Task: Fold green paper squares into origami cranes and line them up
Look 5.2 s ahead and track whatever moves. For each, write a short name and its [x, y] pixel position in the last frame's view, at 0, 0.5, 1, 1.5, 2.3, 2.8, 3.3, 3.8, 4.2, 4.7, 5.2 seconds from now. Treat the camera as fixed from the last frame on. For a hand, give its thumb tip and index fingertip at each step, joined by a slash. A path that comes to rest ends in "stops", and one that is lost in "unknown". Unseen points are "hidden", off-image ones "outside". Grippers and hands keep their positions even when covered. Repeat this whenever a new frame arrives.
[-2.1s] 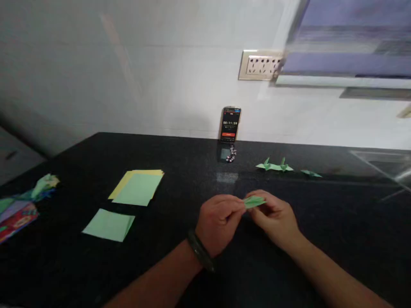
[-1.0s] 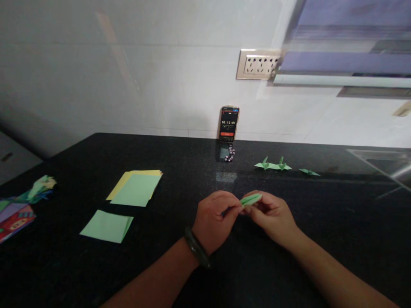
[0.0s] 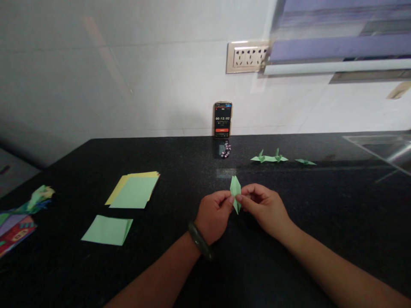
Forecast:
partly folded green paper crane: [236, 193] [235, 197] [235, 197] [238, 198] [237, 197] [236, 196] [236, 196] [235, 195] [236, 195] [233, 192] [229, 188]
left hand: [236, 197]/[242, 203] [234, 199]/[238, 203] [234, 197]/[237, 204] [239, 199]/[238, 202] [238, 198]/[237, 203] [238, 197]/[236, 201] [237, 196]/[236, 201] [235, 196]/[235, 202] [235, 196]/[235, 203] [235, 199]/[235, 202] [233, 194]/[234, 197]
right hand: [236, 198]/[241, 197] [237, 199]/[239, 202] [234, 198]/[237, 202] [237, 194]/[238, 200] [236, 193]/[235, 200] [238, 195]/[233, 201] [237, 195]/[233, 200] [237, 195]/[234, 200] [237, 194]/[234, 201] [235, 200]/[237, 202] [238, 202]/[227, 197]

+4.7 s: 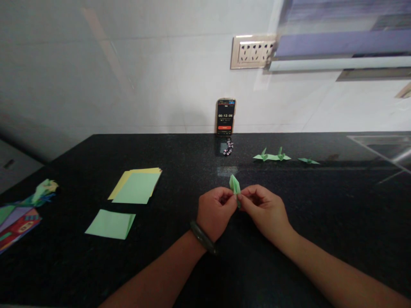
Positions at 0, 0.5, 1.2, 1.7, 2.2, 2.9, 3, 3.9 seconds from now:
left hand: [237, 196]/[238, 199] [236, 192]/[237, 194] [233, 186]/[236, 193] [236, 190]/[237, 193] [237, 192]/[240, 193] [238, 193]/[241, 194] [239, 192]/[241, 194] [242, 196]/[243, 203]
right hand: [238, 198]/[240, 199] [241, 200]/[230, 194] [239, 202]/[230, 197] [242, 199]/[241, 195] [241, 195]/[241, 197] [242, 197]/[239, 199] [240, 198]/[238, 198] [239, 195]/[241, 196]

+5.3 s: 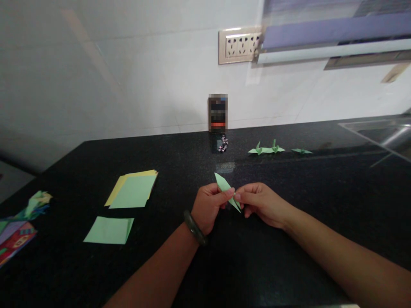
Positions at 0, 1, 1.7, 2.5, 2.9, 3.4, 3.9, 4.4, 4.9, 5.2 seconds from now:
partly folded green paper crane: [227, 191] [225, 189] [226, 188] [224, 187] [220, 184] [230, 191] [240, 199] [239, 201] [236, 185] [237, 188]
left hand: [236, 189]/[232, 199] [232, 186]/[228, 197] [236, 188]/[234, 202] [229, 184]/[225, 197] [227, 182]/[224, 194] [241, 192]/[237, 200] [246, 198]/[245, 203] [246, 199]/[244, 205] [240, 193]/[241, 199] [243, 194]/[245, 198]
right hand: [233, 197]/[236, 203] [236, 204]/[238, 208] [228, 204]/[232, 209] [230, 209]/[231, 215] [231, 202]/[232, 207] [235, 195]/[233, 196] [237, 194]/[240, 197] [241, 182]/[240, 190] [237, 188]/[241, 186] [238, 191]/[239, 187]

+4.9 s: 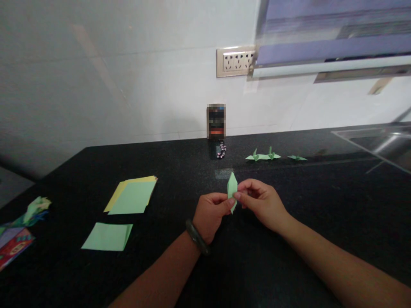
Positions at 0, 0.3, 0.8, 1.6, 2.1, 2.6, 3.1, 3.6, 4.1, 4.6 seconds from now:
partly folded green paper crane: [232, 192] [234, 194] [234, 195] [229, 185] [237, 191] [240, 189] [231, 201] [229, 195] [231, 196] [232, 197]
left hand: [237, 199]/[238, 205] [239, 201]/[242, 205] [240, 201]/[242, 204] [235, 197]/[236, 197] [238, 198]/[240, 202] [232, 193]/[226, 188] [229, 195]/[230, 196] [233, 196]/[233, 197] [233, 199]/[235, 202] [235, 197]/[235, 202]
right hand: [234, 195]/[238, 192] [234, 197]/[236, 193] [237, 200]/[233, 197] [242, 199]/[226, 195] [234, 195]/[239, 202] [242, 191]/[237, 193] [240, 203]/[230, 202] [236, 201]/[231, 205] [231, 201]/[235, 199] [231, 206]/[238, 206]

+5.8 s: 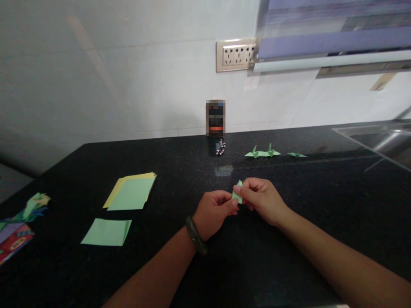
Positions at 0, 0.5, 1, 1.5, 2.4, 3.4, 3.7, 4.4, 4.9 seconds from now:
partly folded green paper crane: [238, 192] [230, 186] [226, 185] [228, 185] [231, 186] [228, 188] [228, 189] [231, 186] [231, 185]
left hand: [242, 199]/[241, 204] [233, 192]/[233, 190] [232, 191]/[231, 189] [232, 193]/[232, 190] [232, 193]/[234, 193] [232, 194]/[231, 196] [228, 195]/[231, 199] [228, 193]/[231, 198] [229, 192]/[228, 187]
right hand: [234, 187]/[243, 198] [233, 193]/[238, 200] [237, 192]/[235, 192] [236, 194]/[236, 197] [232, 191]/[234, 193] [233, 192]/[232, 195] [231, 197]/[227, 195] [234, 190]/[230, 194] [233, 189]/[231, 195]

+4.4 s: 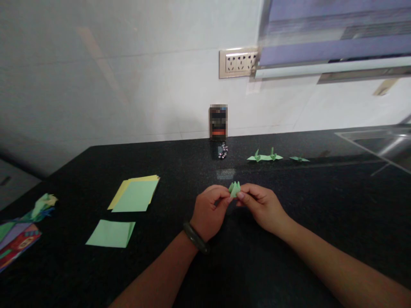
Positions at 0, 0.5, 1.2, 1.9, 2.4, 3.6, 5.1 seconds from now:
partly folded green paper crane: [234, 190] [234, 188] [231, 193] [230, 195] [232, 200] [232, 204] [232, 197]
left hand: [231, 197]/[234, 202] [232, 195]/[231, 191] [234, 196]/[232, 196] [231, 192]/[234, 196] [234, 193]/[234, 201] [239, 199]/[236, 207] [239, 200]/[236, 204]

